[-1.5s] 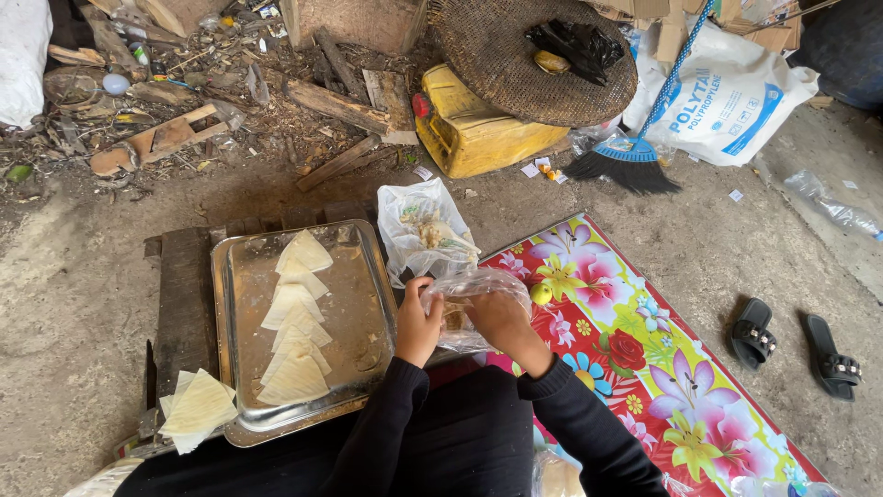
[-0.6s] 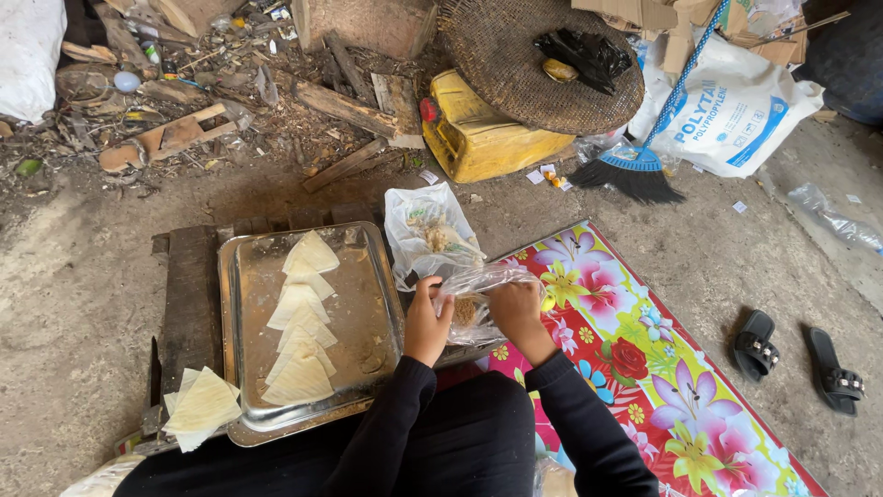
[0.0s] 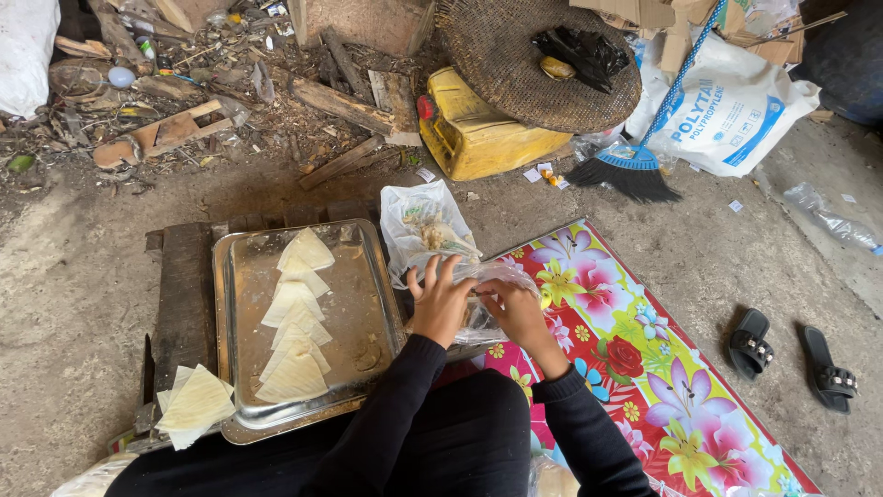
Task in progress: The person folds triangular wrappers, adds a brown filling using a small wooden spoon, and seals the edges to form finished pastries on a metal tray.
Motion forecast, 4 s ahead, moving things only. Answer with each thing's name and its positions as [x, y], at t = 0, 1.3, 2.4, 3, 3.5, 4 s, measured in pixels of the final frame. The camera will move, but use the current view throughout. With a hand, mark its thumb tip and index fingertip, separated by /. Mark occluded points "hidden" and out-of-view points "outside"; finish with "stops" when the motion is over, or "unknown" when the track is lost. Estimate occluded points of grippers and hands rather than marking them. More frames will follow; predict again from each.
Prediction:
small wooden spoon: hidden hidden [498, 314] [529, 308] [344, 345] [318, 382]
left hand: [461, 297]/[471, 283] [466, 303]/[465, 296] [281, 401]/[273, 380] [286, 413]/[278, 388] [283, 408]/[280, 406] [283, 407]/[279, 405]
right hand: [485, 301]/[482, 289] [476, 304]/[475, 293] [528, 318]/[522, 315] [563, 308]/[556, 304] [397, 331]/[388, 328] [372, 369]/[365, 367]

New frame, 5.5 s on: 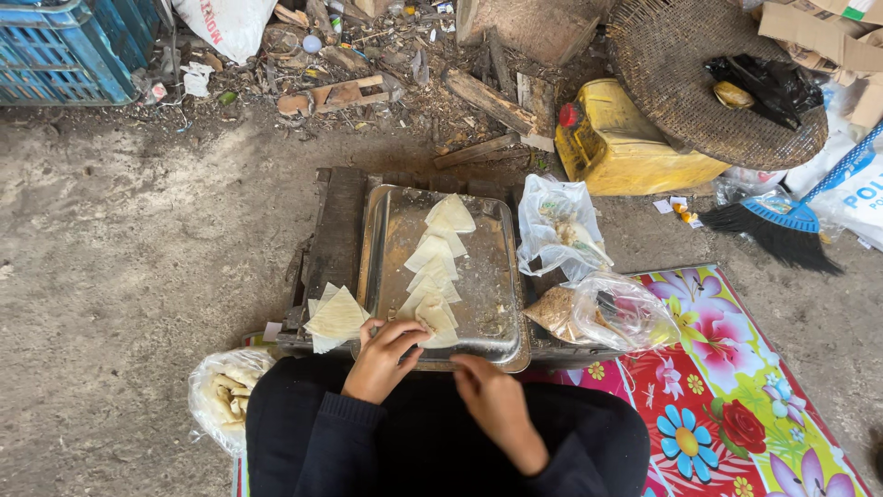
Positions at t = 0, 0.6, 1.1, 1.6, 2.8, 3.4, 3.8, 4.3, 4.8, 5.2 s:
pale triangular pastry wrapper: [435, 324] [431, 315] [429, 320] [431, 321] [428, 306] [428, 305] [429, 304] [430, 299] [430, 293] [427, 292]
left hand: [421, 352]/[426, 337] [421, 342]/[423, 334] [426, 314]/[421, 312] [424, 323]/[423, 315] [419, 320]/[421, 310] [416, 315]/[418, 308] [419, 313]/[423, 304] [421, 309]/[424, 297] [421, 306]/[424, 290] [421, 306]/[421, 287]
right hand: [465, 371]/[464, 356] [431, 343]/[436, 329] [435, 313]/[442, 312] [436, 323]/[441, 316] [436, 315]/[436, 309] [434, 313]/[432, 306] [438, 312]/[432, 304] [440, 306]/[434, 301] [440, 299]/[436, 294] [433, 296]/[432, 293]

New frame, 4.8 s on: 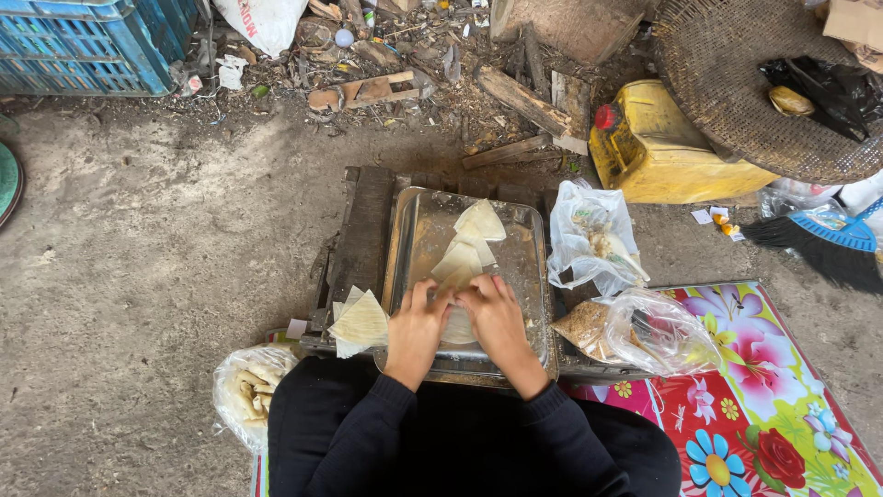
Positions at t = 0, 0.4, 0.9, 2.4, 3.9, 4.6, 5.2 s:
small wooden spoon: [646, 348] [646, 348] [646, 348] hidden [640, 329] [548, 325] [503, 334]
pale triangular pastry wrapper: [455, 300] [452, 298] [461, 288] [274, 355] hidden hidden hidden
pale triangular pastry wrapper: [459, 327] [459, 327] [459, 327] [459, 327] [476, 316] [474, 329] [479, 337]
left hand: [445, 312]/[449, 296] [446, 312]/[446, 293] [447, 312]/[445, 303] [302, 350]/[291, 340] [484, 350]/[482, 335] [444, 350]/[446, 340] [449, 348]/[453, 339]
right hand: [465, 305]/[461, 300] [458, 302]/[457, 299] [465, 285]/[467, 282] [519, 329]/[516, 306] [664, 342]/[655, 336] [578, 332]/[572, 329] [530, 335]/[525, 331]

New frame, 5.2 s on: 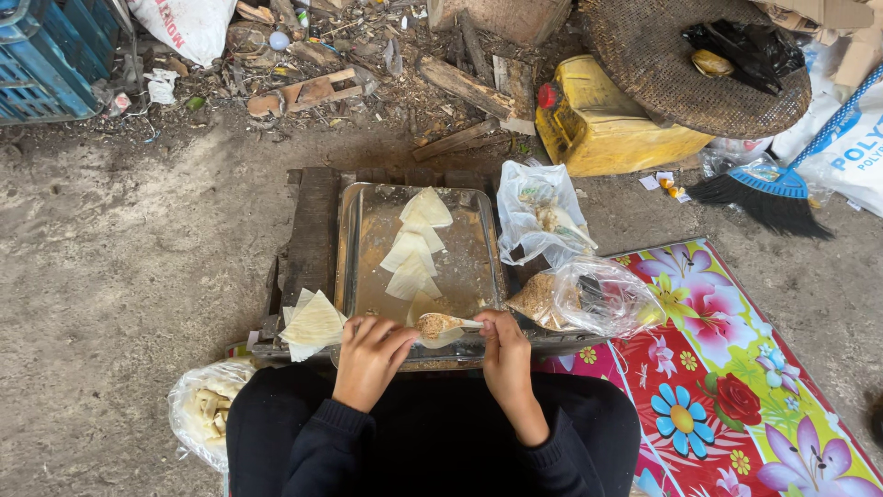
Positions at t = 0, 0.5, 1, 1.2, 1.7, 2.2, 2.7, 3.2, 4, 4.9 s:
small wooden spoon: [453, 323] [566, 299] [590, 311] stops
pale triangular pastry wrapper: [435, 329] [432, 321] [434, 322] [435, 323] [429, 318] [429, 319] [426, 323] [423, 315] [418, 308] [414, 306]
left hand: [410, 342]/[412, 333] [420, 349]/[426, 330] [422, 348]/[423, 334] [422, 348]/[426, 329] [424, 350]/[426, 333] [420, 320]/[416, 317] [423, 327]/[421, 320] [422, 316]/[416, 313] [415, 319]/[410, 315] [415, 315]/[410, 307]
right hand: [489, 319]/[483, 317] [610, 307]/[602, 306] [607, 319]/[617, 295] [494, 358]/[490, 350] [438, 352]/[442, 325] [435, 317]/[436, 310] [429, 328]/[431, 319] [426, 317]/[431, 312] [429, 316]/[423, 308] [429, 317]/[420, 306]

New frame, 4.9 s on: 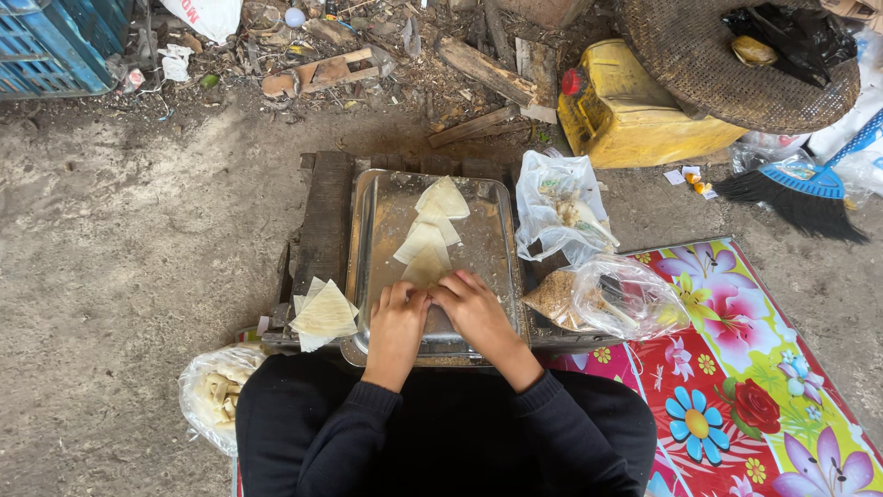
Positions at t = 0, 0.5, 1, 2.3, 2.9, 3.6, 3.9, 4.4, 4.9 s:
pale triangular pastry wrapper: [428, 294] [428, 293] [426, 291] [409, 280] [410, 303] [267, 333] [234, 379] [206, 395] [206, 395]
pale triangular pastry wrapper: [426, 268] [426, 268] [426, 268] [426, 268] [426, 268] [441, 303] [458, 303] [435, 300] [448, 302]
left hand: [428, 304]/[423, 296] [426, 302]/[422, 293] [424, 301]/[421, 287] [401, 294]/[399, 280] [405, 308]/[402, 301] [265, 339]/[256, 335] [244, 380]/[231, 369] [428, 328]/[429, 308] [438, 340]/[442, 323]
right hand: [443, 306]/[434, 294] [438, 303]/[434, 293] [440, 299]/[434, 290] [584, 258]/[583, 239] [444, 324]/[453, 312] [470, 314]/[463, 297] [505, 320]/[493, 283] [622, 322]/[631, 313] [632, 311]/[638, 309]

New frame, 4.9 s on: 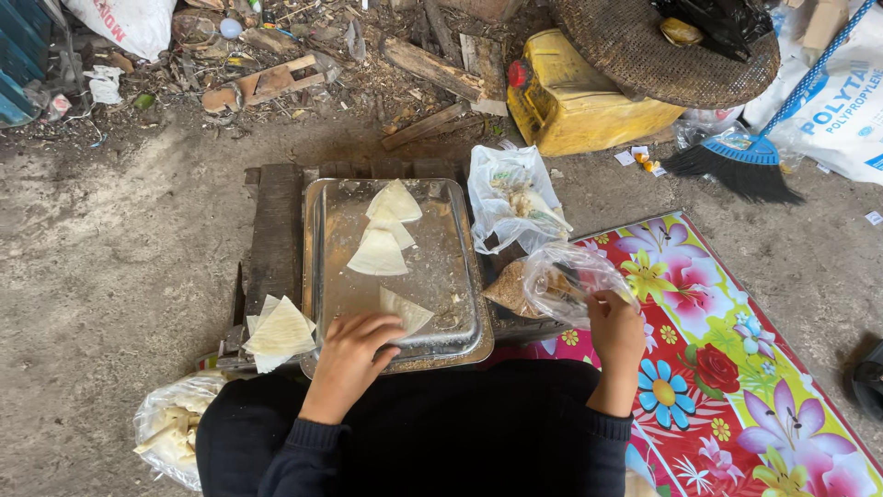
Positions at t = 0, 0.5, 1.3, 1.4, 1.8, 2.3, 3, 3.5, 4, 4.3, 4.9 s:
small wooden spoon: [575, 293] [583, 289] [444, 315] [434, 320] [429, 317] [425, 318] [507, 297] [574, 300] stops
left hand: [397, 351]/[400, 333] [398, 349]/[399, 341] [388, 348]/[392, 340] [388, 348]/[392, 338] [390, 347]/[387, 342] [389, 347]/[386, 341] [400, 342]/[397, 326] [396, 341]/[393, 334] [397, 349]/[396, 334] [396, 345]/[394, 335] [392, 321]/[388, 317]
right hand: [588, 299]/[594, 297] [615, 297]/[616, 294] [483, 309]/[480, 310] [469, 312]/[469, 311] [465, 313]/[464, 309] [462, 316]/[462, 311] [557, 302]/[550, 298] [591, 308]/[617, 289] [468, 362]/[466, 352] [416, 348]/[419, 324] [408, 320]/[412, 313]

